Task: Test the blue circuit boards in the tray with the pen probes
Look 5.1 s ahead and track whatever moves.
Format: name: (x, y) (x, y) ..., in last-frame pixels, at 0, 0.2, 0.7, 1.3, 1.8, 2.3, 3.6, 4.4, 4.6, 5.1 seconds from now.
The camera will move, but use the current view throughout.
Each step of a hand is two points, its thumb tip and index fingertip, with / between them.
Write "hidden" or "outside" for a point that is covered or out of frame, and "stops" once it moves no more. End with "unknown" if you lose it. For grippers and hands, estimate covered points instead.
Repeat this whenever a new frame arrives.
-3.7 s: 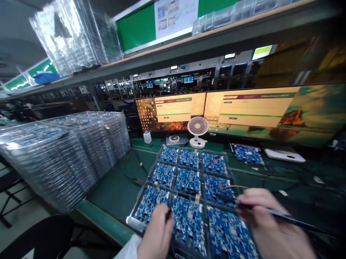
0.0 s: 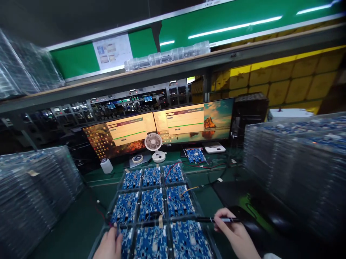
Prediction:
black marker pen: (219, 219) (211, 228) (229, 207) (194, 194) (194, 195) (196, 194) (236, 211) (234, 215) (233, 216) (240, 217)
red and black power lead: (171, 170) (171, 170) (171, 170) (171, 170) (171, 170) (171, 170) (169, 171) (166, 169) (175, 171) (178, 181)
left hand: (121, 232)/(122, 235) (139, 234)/(133, 224) (179, 242)/(182, 252) (177, 240)/(181, 247) (178, 240)/(182, 250) (176, 237)/(181, 242) (169, 190)/(172, 190) (170, 187)/(170, 182) (178, 196)/(180, 194) (185, 207)/(187, 209)
right hand: (214, 215)/(215, 222) (208, 223)/(208, 230) (219, 199)/(218, 210) (188, 191)/(189, 193) (187, 192)/(189, 195) (189, 191)/(191, 194) (230, 209)/(226, 208) (228, 211)/(226, 211) (228, 211)/(225, 212) (237, 213)/(234, 213)

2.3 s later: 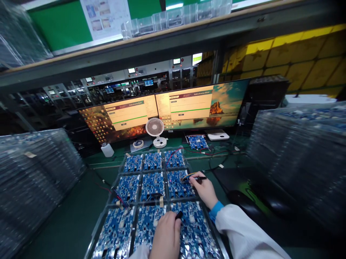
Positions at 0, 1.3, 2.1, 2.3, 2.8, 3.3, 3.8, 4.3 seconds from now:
black marker pen: (196, 178) (240, 196) (236, 199) (235, 199) (242, 201) (248, 202) (244, 206) (206, 254)
yellow test cable: (189, 175) (189, 175) (189, 175) (189, 175) (193, 176) (199, 203) (206, 209) (200, 207)
red and black power lead: (171, 156) (171, 156) (167, 154) (177, 157) (181, 167) (192, 182) (194, 185) (183, 191)
left hand: (177, 216)/(181, 219) (170, 174)/(173, 174) (171, 171)/(170, 166) (179, 180)/(181, 177) (185, 190)/(187, 192) (191, 222)/(196, 223) (191, 225)/(199, 220) (161, 205)/(165, 208)
right hand: (190, 175)/(191, 178) (234, 194)/(229, 192) (231, 196)/(227, 195) (230, 196)/(226, 195) (239, 197)/(235, 197) (245, 197)/(242, 197) (240, 205)/(236, 203) outside

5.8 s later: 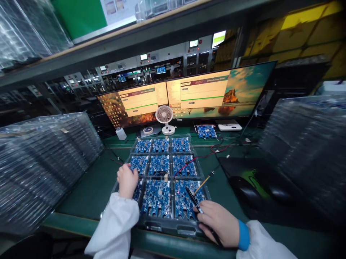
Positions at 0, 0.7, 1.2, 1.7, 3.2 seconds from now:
black marker pen: (201, 212) (197, 213) (193, 201) (182, 200) (155, 202)
clear tray of blue circuit boards: (158, 174) (158, 174) (155, 170) (150, 169) (148, 169)
red and black cable with connector: (124, 165) (132, 168) (136, 171) (133, 171) (125, 171)
left hand: (137, 169)/(134, 167) (145, 172)/(144, 176) (151, 182)/(151, 183) (147, 183)/(148, 185) (135, 176)/(136, 174)
right hand: (202, 223)/(200, 224) (198, 229)/(197, 225) (191, 217)/(192, 213) (180, 214)/(182, 211) (157, 222)/(154, 212)

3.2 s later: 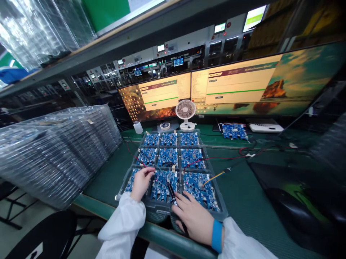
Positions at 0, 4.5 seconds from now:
black marker pen: (175, 201) (332, 210)
left hand: (153, 171)/(154, 169) (212, 214)/(211, 202)
right hand: (177, 222)/(173, 211) (324, 208)/(315, 199)

